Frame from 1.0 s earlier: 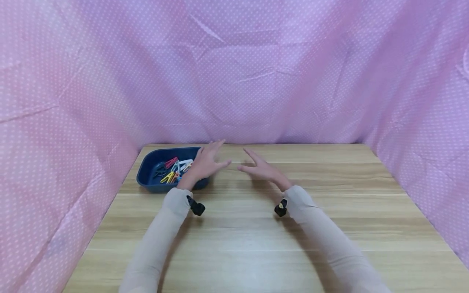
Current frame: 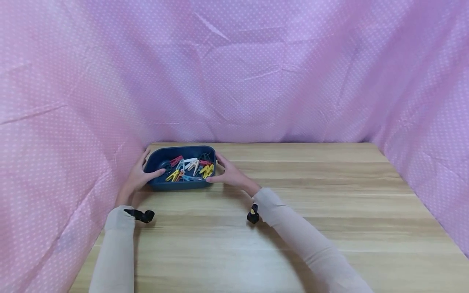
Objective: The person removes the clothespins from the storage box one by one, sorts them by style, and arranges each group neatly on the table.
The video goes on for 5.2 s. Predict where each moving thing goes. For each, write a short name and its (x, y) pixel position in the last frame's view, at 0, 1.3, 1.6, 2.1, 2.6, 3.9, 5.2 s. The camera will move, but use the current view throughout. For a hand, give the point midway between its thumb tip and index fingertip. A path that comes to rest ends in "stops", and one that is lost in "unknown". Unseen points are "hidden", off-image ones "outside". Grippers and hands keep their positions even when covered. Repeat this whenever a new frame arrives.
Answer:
dark blue storage box: (181, 168) (225, 165) (238, 164) (243, 163) stops
light blue clothespin: (191, 178) (233, 176) (245, 175) (251, 174) (251, 173) (249, 172) (289, 144)
yellow clothespin: (174, 175) (216, 172) (228, 171) (233, 169) stops
yellow clothespin: (206, 170) (248, 169) (259, 169) (265, 167) stops
yellow clothespin: (210, 169) (253, 169) (265, 169) (270, 167) stops
left hand: (152, 158) (195, 163) (209, 160) (216, 160) stops
right hand: (206, 165) (255, 165) (269, 166) (275, 163) (262, 156) (246, 169) (288, 145)

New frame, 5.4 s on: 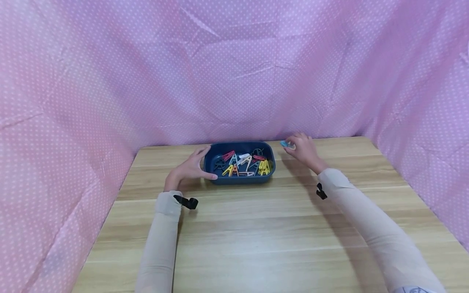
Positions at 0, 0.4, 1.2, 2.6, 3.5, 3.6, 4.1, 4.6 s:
light blue clothespin: (287, 145) (287, 148) (284, 155) stops
right hand: (285, 145) (285, 150) (284, 158) (280, 155) (247, 148) (239, 152) (227, 162) (225, 172)

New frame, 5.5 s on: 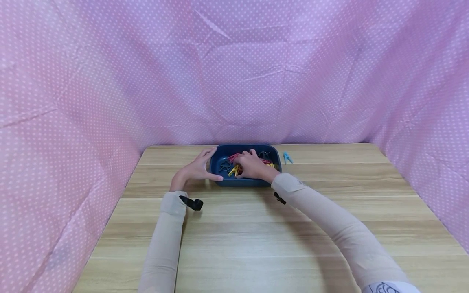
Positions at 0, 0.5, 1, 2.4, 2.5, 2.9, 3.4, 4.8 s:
yellow clothespin: (234, 170) (234, 168) (242, 157) (302, 155) (302, 155) (298, 158) stops
right hand: (232, 173) (232, 171) (243, 156) (305, 155) (305, 155) (302, 157) (299, 157) (286, 152)

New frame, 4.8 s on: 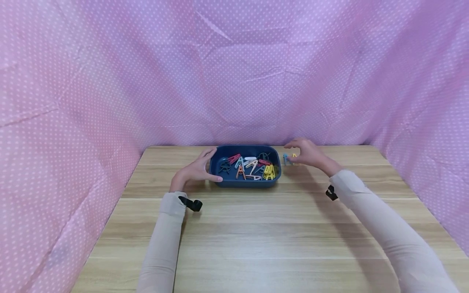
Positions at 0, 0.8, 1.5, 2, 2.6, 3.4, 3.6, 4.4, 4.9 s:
yellow clothespin: (267, 171) (267, 171) (268, 171) (269, 170) (266, 168) (289, 149) (297, 149) (306, 157) (306, 160)
right hand: (286, 153) (265, 172) (265, 174) (265, 172) (267, 165) (294, 149) (303, 149) (312, 156) (312, 160)

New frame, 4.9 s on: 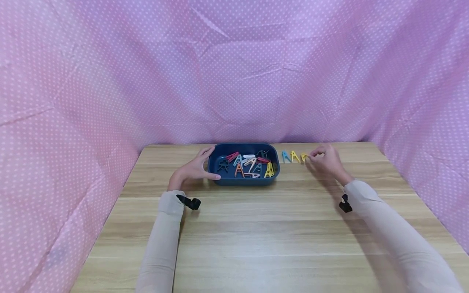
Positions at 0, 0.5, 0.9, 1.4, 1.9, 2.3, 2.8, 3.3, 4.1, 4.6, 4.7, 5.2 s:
right hand: (310, 158) (312, 162) (311, 163) (308, 163) (306, 160) (302, 155) (285, 153) (271, 162) (265, 170) (265, 171) (265, 171) (268, 166)

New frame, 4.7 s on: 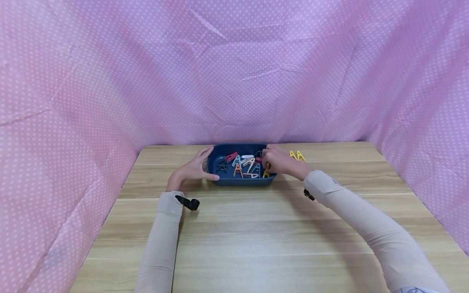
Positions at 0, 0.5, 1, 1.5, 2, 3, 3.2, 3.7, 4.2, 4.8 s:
yellow clothespin: (268, 167) (270, 169) (269, 167) (267, 164) (272, 157) (305, 149) (312, 151) (314, 156) (312, 158) (312, 159)
right hand: (264, 171) (266, 166) (268, 163) (269, 161) (276, 154) (314, 147) (319, 149) (321, 154) (319, 156) (320, 162)

